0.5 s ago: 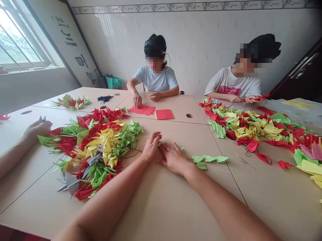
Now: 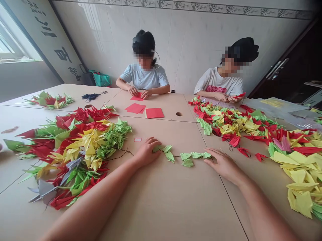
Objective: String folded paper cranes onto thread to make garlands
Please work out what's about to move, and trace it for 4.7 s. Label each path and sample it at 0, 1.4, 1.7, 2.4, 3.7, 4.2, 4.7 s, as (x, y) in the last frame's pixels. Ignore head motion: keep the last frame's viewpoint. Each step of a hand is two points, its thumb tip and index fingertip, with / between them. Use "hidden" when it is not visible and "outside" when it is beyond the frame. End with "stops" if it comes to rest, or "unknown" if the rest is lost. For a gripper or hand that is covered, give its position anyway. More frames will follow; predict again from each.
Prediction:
string of green paper cranes: (185, 158) (185, 157) (184, 157) (181, 156) (172, 155) (177, 160) (172, 168)
left hand: (160, 152)/(163, 145) (155, 146)/(156, 143) (154, 146)/(156, 143) (158, 149)/(160, 143) (152, 146)/(156, 140) (157, 153)/(164, 148) (160, 148)/(160, 141)
right hand: (206, 158)/(203, 149) (203, 162)/(203, 161) (195, 169)/(191, 162) (175, 178)/(170, 160) (177, 156)/(176, 143) (189, 169)/(182, 163) (169, 166)/(169, 150)

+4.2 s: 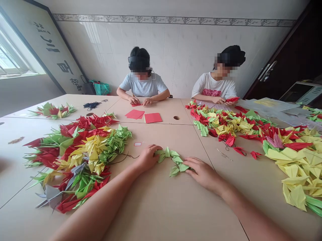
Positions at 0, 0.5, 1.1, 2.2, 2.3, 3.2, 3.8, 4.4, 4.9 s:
string of green paper cranes: (176, 161) (171, 169) (172, 175) (171, 167) stops
left hand: (157, 156)/(163, 151) (159, 151)/(160, 144) (163, 152)/(163, 146) (162, 148)/(162, 146) (162, 148)/(161, 146) (164, 148)/(162, 148) (165, 150)/(167, 146) (165, 152)/(166, 148) (164, 151)/(166, 145)
right hand: (188, 170)/(181, 164) (169, 168)/(168, 153) (164, 152)/(164, 156) (169, 145)/(168, 147) (169, 145)/(167, 149) (166, 150)/(165, 146) (166, 149)/(166, 150) (168, 148)/(168, 150) (166, 149)/(165, 150)

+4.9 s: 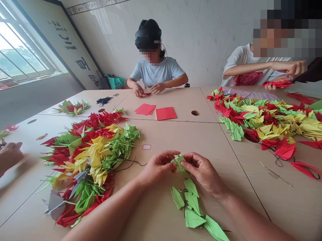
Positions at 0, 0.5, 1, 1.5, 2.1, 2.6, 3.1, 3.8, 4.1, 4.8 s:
left hand: (179, 164)/(181, 154) (175, 158)/(175, 155) (172, 155)/(170, 156) (171, 153)/(170, 155) (174, 154)/(176, 158) (175, 156)/(175, 158) (175, 156)/(175, 159) (181, 166)/(176, 160) (177, 166)/(176, 161) (179, 170)/(182, 162)
right hand: (181, 162)/(180, 160) (185, 159)/(181, 156) (186, 164)/(179, 164) (183, 169)/(175, 170) (184, 164)/(178, 163) (184, 162)/(180, 161) (185, 159)/(182, 157) (185, 161)/(183, 159) (185, 160)/(184, 160) (186, 157)/(187, 158)

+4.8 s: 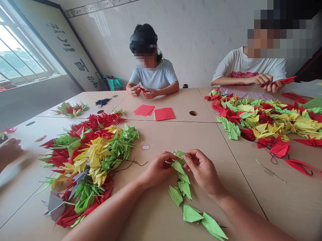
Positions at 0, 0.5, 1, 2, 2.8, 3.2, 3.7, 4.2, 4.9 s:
string of green paper cranes: (185, 189) (185, 189) (185, 189) (185, 190) (185, 189) (184, 191) (188, 200) (192, 196) (186, 178)
left hand: (177, 169)/(180, 161) (176, 163)/(177, 156) (175, 161)/(178, 158) (179, 167)/(175, 157) (170, 153)/(167, 147) (163, 155)/(168, 147) (194, 215)/(196, 194) (196, 211)/(198, 195) (189, 184)/(189, 174)
right hand: (184, 156)/(185, 157) (184, 156)/(185, 157) (184, 155)/(185, 157) (185, 155)/(186, 158) (187, 163)/(182, 146) (193, 170)/(188, 155) (222, 224)/(218, 225) (217, 196)/(221, 204) (214, 186)/(207, 180)

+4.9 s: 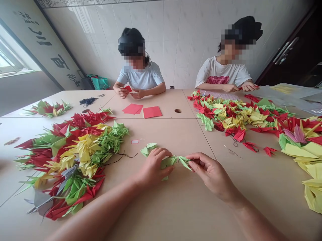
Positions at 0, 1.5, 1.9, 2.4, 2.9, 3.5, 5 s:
left hand: (173, 166)/(173, 158) (171, 160)/(170, 155) (172, 161)/(170, 156) (173, 164)/(168, 159) (174, 170)/(172, 166) (174, 163)/(168, 161) (178, 173)/(175, 171)
right hand: (190, 162)/(186, 160) (197, 162)/(191, 164) (194, 168)/(183, 170) (186, 168)/(182, 163) (189, 162)/(196, 172) (189, 161)/(196, 170) (185, 162)/(190, 171)

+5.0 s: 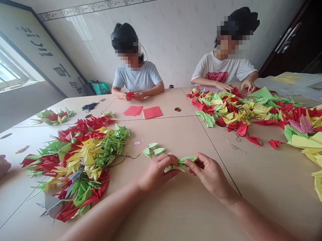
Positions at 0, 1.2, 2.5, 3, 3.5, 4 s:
left hand: (180, 171)/(177, 169) (176, 163)/(174, 165) (176, 161)/(172, 164) (176, 161)/(174, 163) (178, 167)/(178, 171) (179, 168)/(179, 164)
right hand: (186, 160)/(192, 168) (192, 156)/(195, 161) (188, 162)/(189, 165) (188, 162)/(190, 166) (188, 161)/(192, 167) (183, 166)/(187, 172)

